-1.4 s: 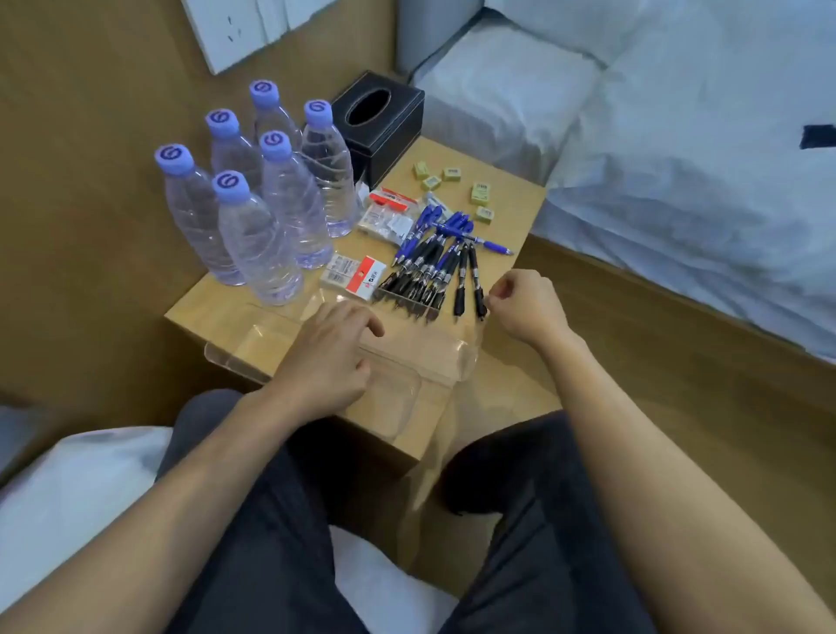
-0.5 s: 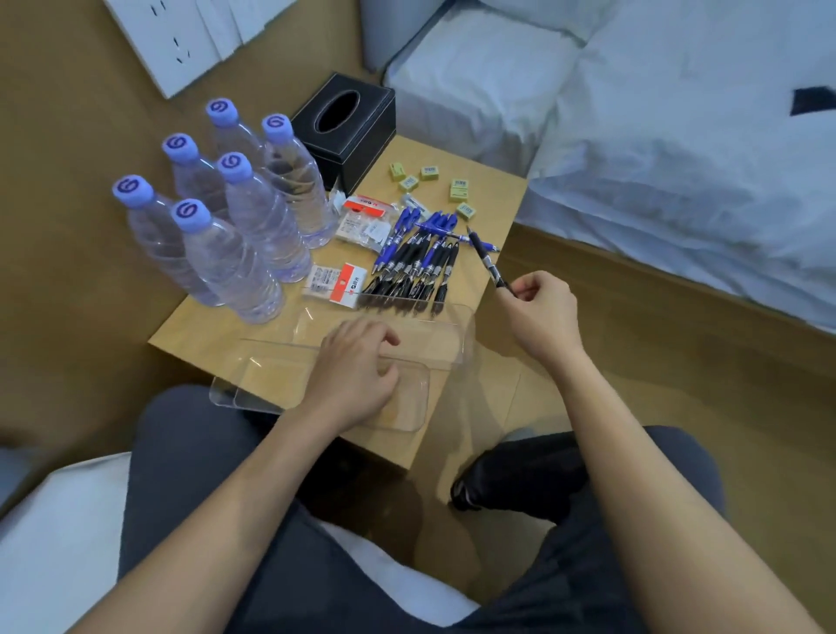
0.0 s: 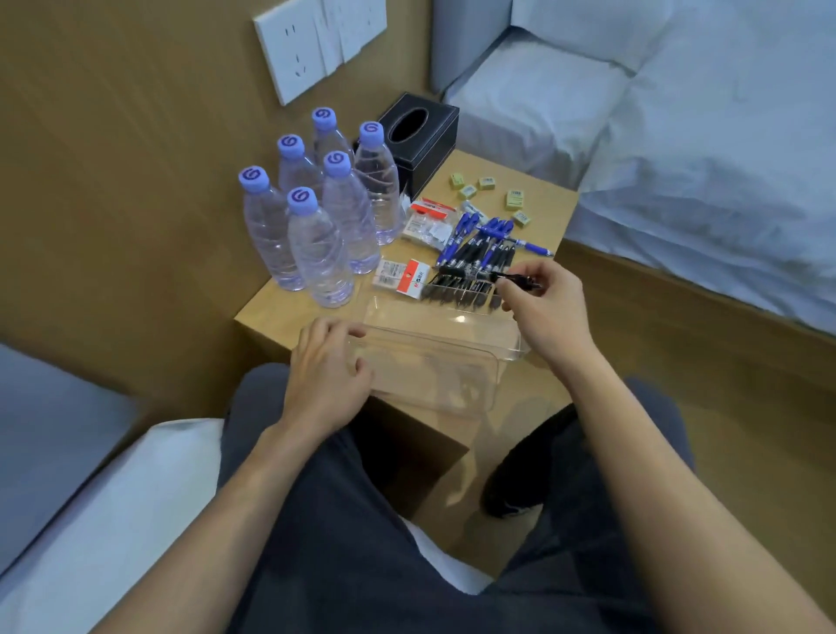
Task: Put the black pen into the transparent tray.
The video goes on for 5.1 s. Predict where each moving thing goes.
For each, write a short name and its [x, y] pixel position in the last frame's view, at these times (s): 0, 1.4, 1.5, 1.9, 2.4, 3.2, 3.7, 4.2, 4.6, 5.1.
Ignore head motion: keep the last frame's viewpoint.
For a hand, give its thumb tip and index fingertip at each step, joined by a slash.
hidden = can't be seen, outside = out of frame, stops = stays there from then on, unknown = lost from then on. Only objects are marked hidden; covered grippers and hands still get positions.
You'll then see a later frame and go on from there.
transparent plastic tray with lid: [425, 350] [447, 351] [449, 352] stops
black pen: [515, 278] [420, 342] stops
black pen: hidden hidden hidden hidden [497, 274] [501, 238] [452, 265] [414, 318] [409, 340] [416, 336]
left hand: [363, 357]/[365, 330] [388, 347]/[379, 335] [386, 350]/[378, 342] [377, 349]/[370, 302] [387, 348]/[366, 287] [386, 340]/[362, 285] stops
right hand: [500, 279]/[505, 279] [431, 307]/[416, 310] [448, 301]/[432, 303] [495, 284]/[473, 283] [504, 275]/[507, 279] [499, 246]/[497, 250] [455, 264]/[451, 257] [409, 312]/[395, 308] [402, 321]/[395, 332] [482, 244]/[472, 255]

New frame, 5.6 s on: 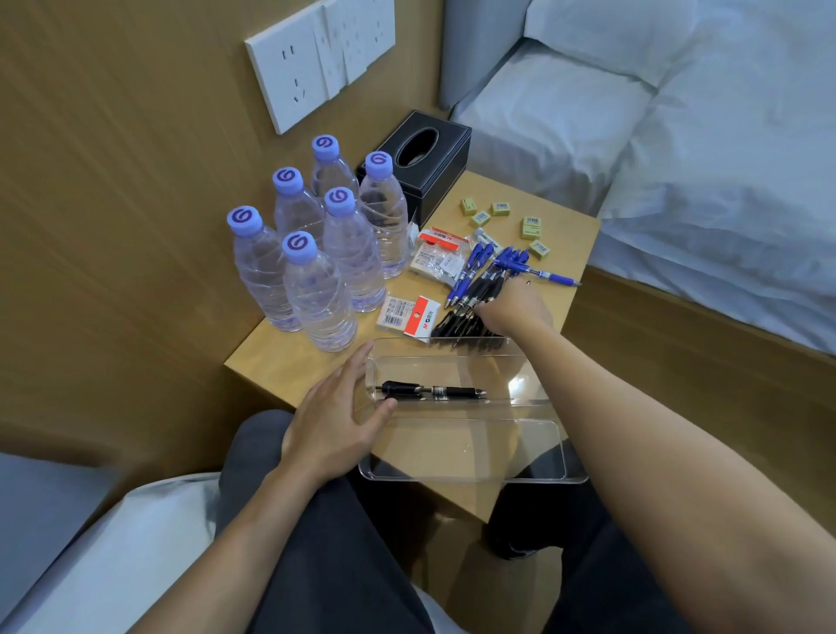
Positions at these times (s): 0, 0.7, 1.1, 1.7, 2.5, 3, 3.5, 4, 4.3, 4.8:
black pen: [486, 309] [487, 295] [456, 322] [427, 372] [426, 379] [426, 379] [426, 379] hidden hidden hidden
black pen: hidden hidden hidden hidden [456, 314] [458, 313] [451, 305] [418, 382] stops
right hand: [485, 308]/[495, 313] [493, 291]/[499, 280] [473, 336]/[448, 305] [435, 370]/[428, 369] [477, 299]/[455, 302] [463, 312]/[447, 311] [454, 303]/[451, 295] [424, 384]/[412, 384] [437, 343]/[425, 347] [474, 317]/[461, 316]

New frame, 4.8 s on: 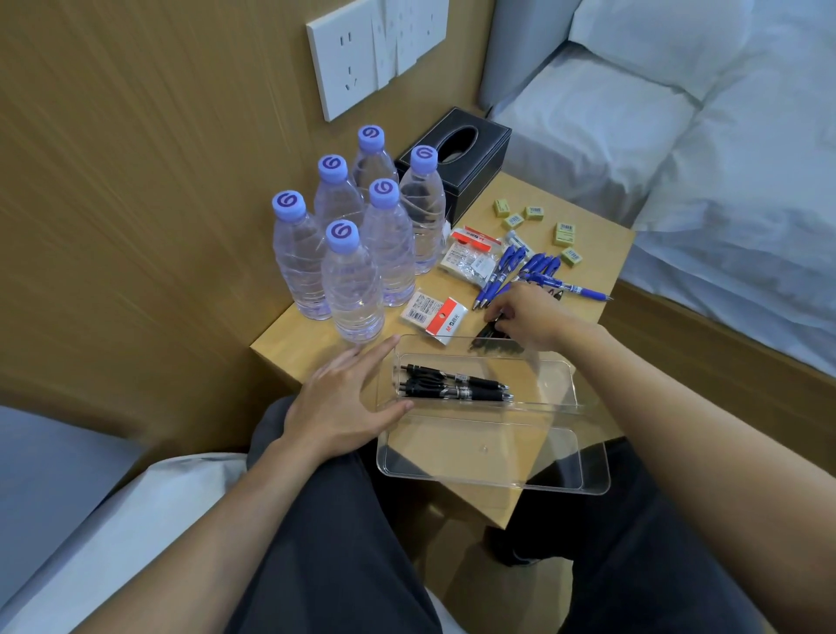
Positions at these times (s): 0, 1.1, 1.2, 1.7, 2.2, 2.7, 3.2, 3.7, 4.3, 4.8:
black pen: [502, 318] [496, 306] [473, 328] [452, 380] [452, 380] [452, 380] [452, 380] hidden hidden hidden
black pen: hidden hidden hidden [534, 310] [513, 321] [509, 314] [485, 296] [450, 366] [460, 359] [460, 359]
right hand: [502, 320]/[489, 318] [493, 310]/[494, 302] [471, 329]/[469, 320] [451, 350]/[449, 356] [518, 322]/[497, 325] [517, 327]/[496, 323] [468, 292]/[473, 284] [448, 361]/[447, 353] [545, 318]/[518, 319] [533, 333]/[519, 330]

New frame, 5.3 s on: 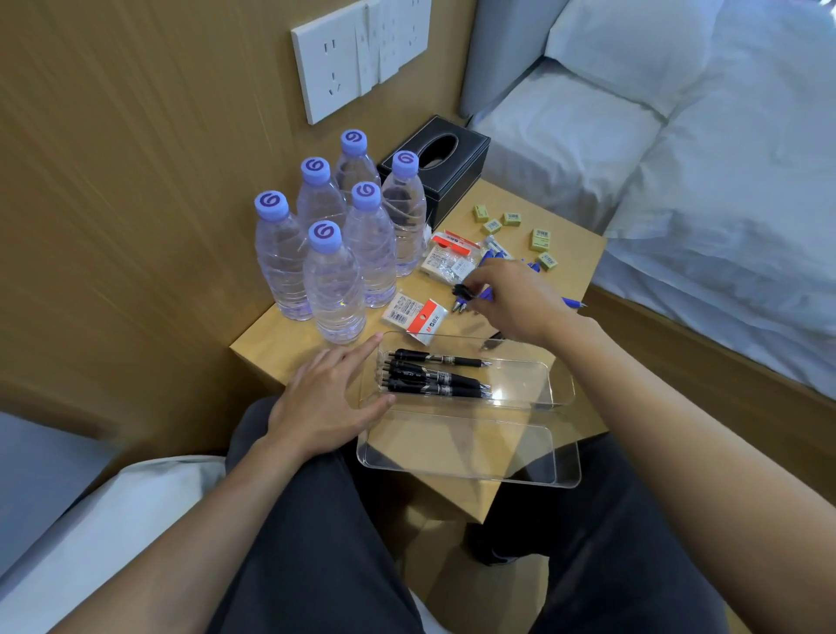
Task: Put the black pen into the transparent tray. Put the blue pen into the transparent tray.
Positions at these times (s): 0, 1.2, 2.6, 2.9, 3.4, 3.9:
black pen: [485, 295] [437, 367] stops
black pen: hidden [506, 328] [431, 374] stops
blue pen: [549, 298] [549, 298] [549, 298] [549, 298] [545, 295] [550, 280]
right hand: [469, 297]/[462, 286] [512, 330]/[498, 327] [407, 375]/[411, 379] [460, 319]/[457, 324] [538, 297]/[536, 295] [546, 280]/[547, 272]

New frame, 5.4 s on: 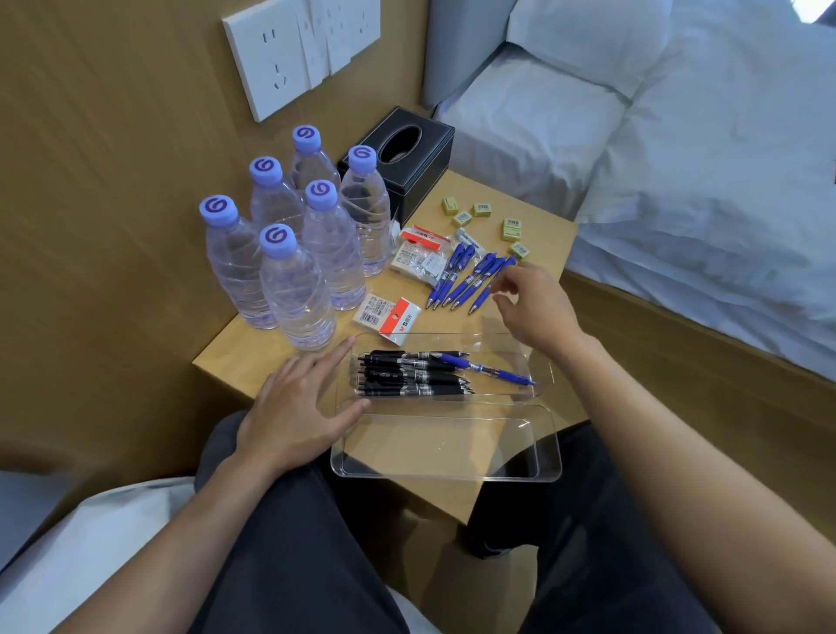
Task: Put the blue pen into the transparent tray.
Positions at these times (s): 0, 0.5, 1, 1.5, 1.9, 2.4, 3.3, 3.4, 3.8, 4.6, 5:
blue pen: [489, 290] [489, 292] [507, 288] [494, 330] [500, 328] [474, 350] [473, 354] [469, 344] stops
blue pen: [478, 284] [478, 284] [478, 284] [478, 284] [478, 284] [478, 284] [478, 284] [478, 284] [482, 291] [478, 348] [480, 373]
right hand: [496, 293]/[492, 290] [493, 302]/[478, 294] [509, 289]/[514, 278] [507, 329]/[510, 320] [483, 321]/[484, 309] [463, 344]/[453, 337] [481, 342]/[497, 340] [486, 304]/[494, 305] [483, 286]/[477, 278] [487, 351]/[483, 343] [485, 364]/[488, 367]

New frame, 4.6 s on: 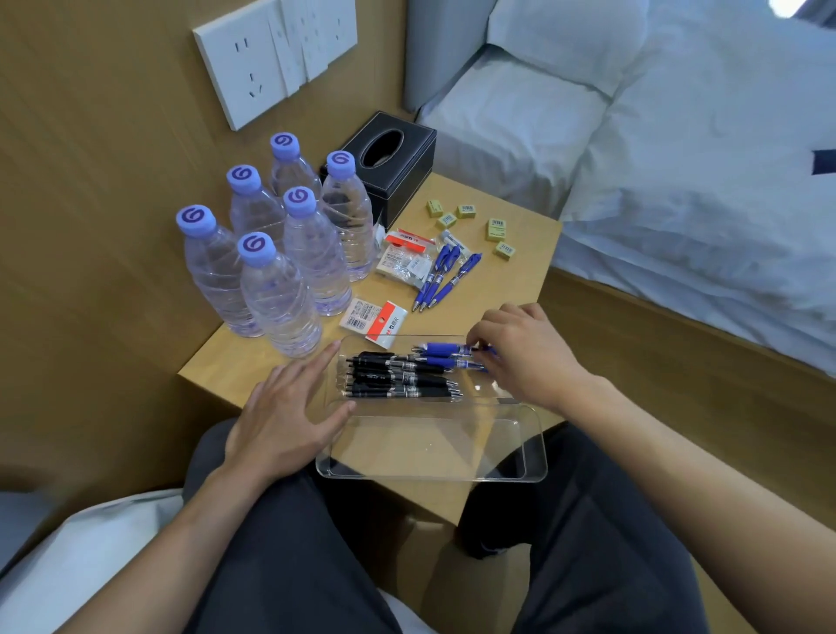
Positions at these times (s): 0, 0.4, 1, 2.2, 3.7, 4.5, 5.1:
blue pen: [460, 349] [462, 374] [449, 368] stops
blue pen: [453, 281] [453, 281] [450, 285] [461, 360] [461, 379] stops
blue pen: [440, 277] [440, 277] [440, 277] [440, 277] [464, 303] [444, 363] [452, 370]
left hand: [351, 401]/[331, 334] [350, 400]/[332, 334] [349, 398]/[334, 333] [346, 407]/[341, 366] [347, 401]/[325, 397] stops
right hand: [472, 352]/[468, 344] [472, 365]/[475, 367] [462, 282]/[450, 269] [459, 372]/[460, 363] [459, 303]/[456, 294] [445, 366]/[445, 360] [444, 280]/[430, 266]

